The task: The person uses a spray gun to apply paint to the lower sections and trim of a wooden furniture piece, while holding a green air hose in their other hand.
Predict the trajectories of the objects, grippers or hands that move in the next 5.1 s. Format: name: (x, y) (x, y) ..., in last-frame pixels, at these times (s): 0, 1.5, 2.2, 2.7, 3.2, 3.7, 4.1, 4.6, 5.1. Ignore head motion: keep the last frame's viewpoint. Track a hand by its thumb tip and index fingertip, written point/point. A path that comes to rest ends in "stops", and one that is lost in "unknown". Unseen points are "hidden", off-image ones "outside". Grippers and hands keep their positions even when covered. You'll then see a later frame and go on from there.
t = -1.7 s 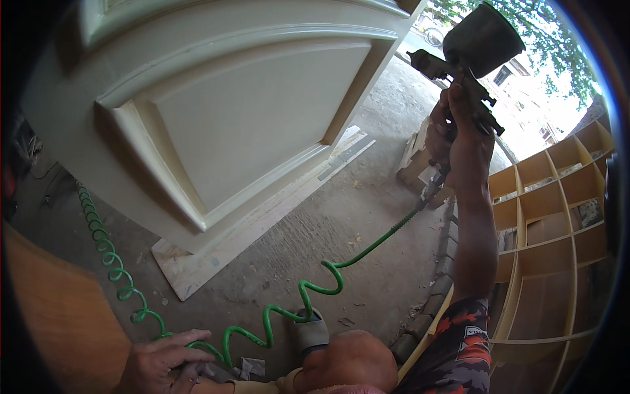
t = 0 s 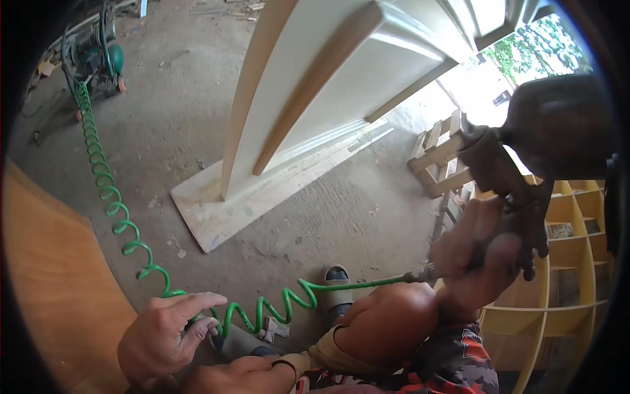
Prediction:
metal paint spray gun with cup: (517, 158) (498, 107) (494, 106) (493, 105) (485, 111) (478, 113) (477, 106) (477, 107) (470, 110)
green coiled air hose: (229, 311) (344, 256) (384, 226) (363, 226) (381, 237) (373, 243) (374, 233) (380, 227) (376, 231)
left hand: (207, 322)/(220, 302) (312, 301)/(329, 276) (361, 274)/(374, 251) (345, 262)/(339, 236) (368, 270)/(368, 253) (358, 275)/(356, 254) (358, 273)/(357, 246) (363, 267)/(364, 241) (359, 269)/(359, 244)
right hand: (513, 238)/(476, 222) (493, 110)/(483, 123) (486, 103)/(480, 111) (484, 99)/(479, 108) (477, 106)/(472, 114) (477, 116)/(468, 122) (470, 105)/(466, 114) (470, 105)/(466, 112) (465, 110)/(460, 119)

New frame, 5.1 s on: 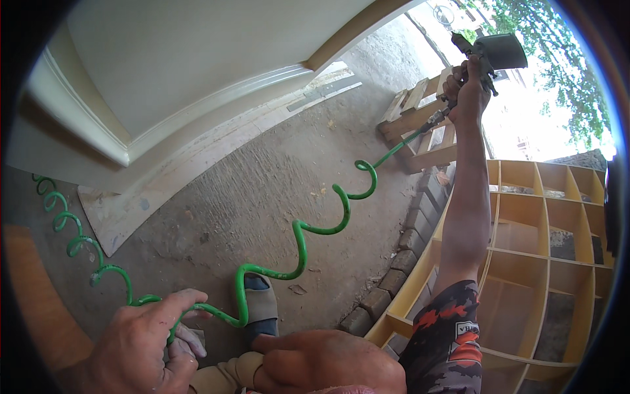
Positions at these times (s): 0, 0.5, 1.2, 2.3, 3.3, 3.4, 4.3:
metal paint spray gun with cup: (482, 59) (478, 60) (504, 45) hidden hidden hidden hidden
green coiled air hose: (241, 278) (230, 291) (205, 300) (140, 340) (119, 343) (119, 338) (116, 329)
left hand: (181, 350)/(197, 305) (181, 352)/(191, 311) (171, 356)/(185, 312) (123, 370)/(131, 336) (110, 361)/(119, 338) (110, 359)/(118, 336) (112, 345)/(120, 320)
right hand: (473, 58)/(464, 70) (471, 66)/(452, 72) (491, 42)/(476, 58) outside/(446, 37) unknown

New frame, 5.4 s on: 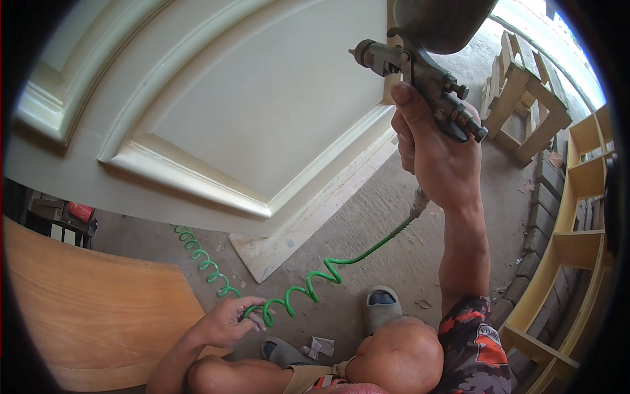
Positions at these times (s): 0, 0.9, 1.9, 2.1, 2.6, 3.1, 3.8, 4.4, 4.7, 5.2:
metal paint spray gun with cup: (418, 57) (470, 23) (494, 14) (496, 16) (470, 18) (443, 33) (345, 84) (240, 164) (196, 218) (168, 253)
green coiled air hose: (268, 307) (315, 271) (320, 295) (318, 294) (305, 308) (281, 320) (250, 326) (234, 331) stops
left hand: (254, 322)/(269, 305) (268, 320)/(279, 299) (303, 324)/(313, 308) (307, 327)/(317, 312) (298, 331)/(301, 325) (274, 337)/(274, 331) (238, 342)/(241, 335) (225, 344)/(231, 335) (228, 342)/(231, 337) (228, 338)/(230, 335)
right hand: (391, 86)/(385, 105) (451, 28)/(459, 65) (479, 15)/(480, 36) (481, 16)/(479, 33) (457, 24)/(463, 57) (427, 52)/(430, 87) (322, 141)/(334, 149) (234, 237)/(254, 234) (203, 280)/(214, 273) (204, 311)/(197, 297)

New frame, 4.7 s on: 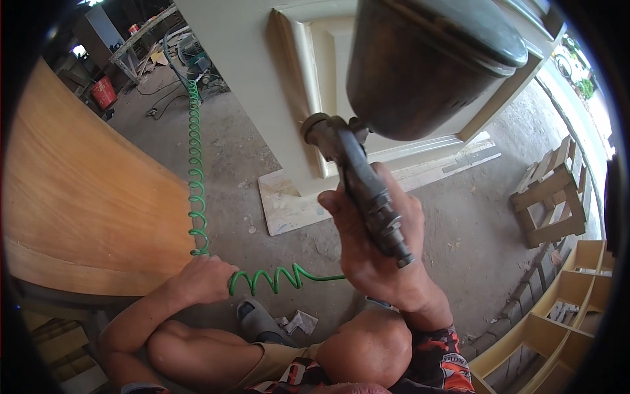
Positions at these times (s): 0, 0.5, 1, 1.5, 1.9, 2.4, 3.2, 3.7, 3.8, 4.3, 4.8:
metal paint spray gun with cup: (364, 133) (278, 151) (413, 127) (472, 125) (511, 126) (552, 130) (568, 132) (571, 130) (573, 131) (560, 124) (540, 125)
green coiled air hose: (236, 276) (233, 273) (246, 271) (256, 267) (273, 264) (311, 258) (344, 253) (360, 243) (363, 241) (350, 248) (326, 256)
left hand: (227, 283)/(231, 279) (226, 279)/(227, 277) (232, 281)/(238, 274) (239, 280)/(246, 273) (257, 278)/(263, 270) (290, 281)/(288, 269) (312, 297)/(301, 288) (320, 291)/(314, 283) (322, 289)/(316, 282) (320, 290)/(309, 283) (303, 290)/(288, 283)
right hand: (321, 199)/(347, 197) (279, 238)/(294, 216) (367, 182)/(388, 181) (430, 157)/(436, 165) (483, 143)/(477, 147) (537, 130)/(528, 153) (556, 127)/(552, 146) (561, 126)/(555, 134) (563, 126)/(557, 132) (551, 125)/(544, 143) (528, 134)/(519, 152)

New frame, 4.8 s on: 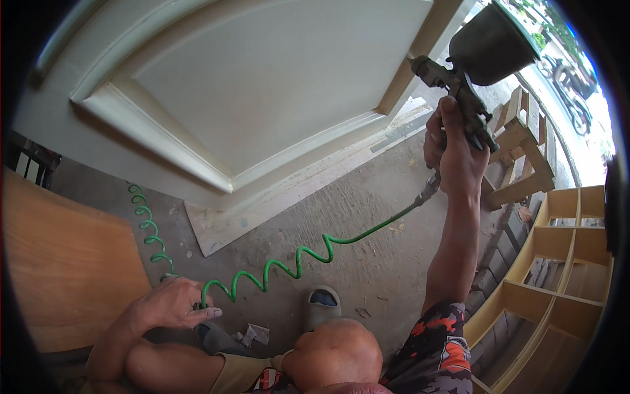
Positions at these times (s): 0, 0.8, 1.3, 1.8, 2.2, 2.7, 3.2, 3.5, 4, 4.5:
metal paint spray gun with cup: (463, 79) (335, 110) (229, 168) (151, 213) (179, 211) (271, 172) (348, 141) (388, 121) (444, 99) (470, 92)
green coiled air hose: (236, 278) (187, 296) (180, 301) (174, 302) (174, 300) (186, 293) (200, 286) (209, 279) (231, 268) (255, 267)
left hand: (218, 316)/(208, 310) (193, 324)/(181, 320) (185, 326)/(169, 318) (181, 326)/(165, 317) (180, 325)/(164, 319) (191, 320)/(174, 313) (205, 315)/(188, 308) (218, 312)/(207, 303) (237, 302)/(234, 297) (266, 302)/(261, 295)
right hand: (444, 95)/(436, 121) (314, 156)/(312, 181) (209, 242)/(223, 238) (156, 280)/(163, 272) (175, 268)/(178, 261) (239, 230)/(250, 226) (302, 193)/(317, 194) (347, 162)/(357, 168) (419, 110)/(412, 125) (453, 96)/(442, 107)

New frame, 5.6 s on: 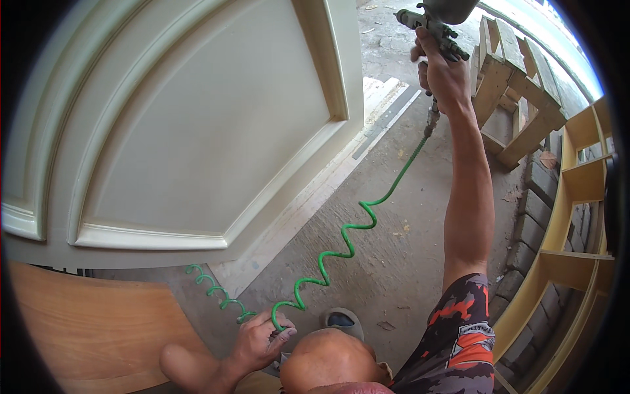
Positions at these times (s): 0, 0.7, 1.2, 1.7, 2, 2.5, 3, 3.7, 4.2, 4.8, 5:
metal paint spray gun with cup: (435, 26) (352, 77) (279, 147) (229, 203) (202, 230) (171, 271) (149, 304) (186, 257) (228, 210) (308, 130) (332, 107)
green coiled air hose: (279, 305) (249, 315) (227, 325) (218, 328) (212, 331) (208, 335) (208, 336) (213, 329) (223, 323) (233, 314) (237, 312)
left hand: (294, 332)/(289, 327) (261, 340)/(257, 335) (237, 348)/(232, 344) (225, 350)/(219, 346) (219, 351)/(212, 348) (215, 354)/(210, 349) (217, 353)/(212, 347) (221, 349)/(213, 346) (229, 345)/(221, 342) (239, 337)/(237, 333) (243, 336)/(241, 332)
right hand: (418, 27)/(417, 52) (333, 108)/(344, 128) (265, 193)/(278, 198) (224, 250)/(239, 252) (204, 275)/(218, 276) (184, 310)/(187, 307) (173, 334)/(175, 327) (192, 297)/(205, 297) (224, 255)/(241, 255) (290, 174)/(300, 181) (315, 145)/(325, 158)

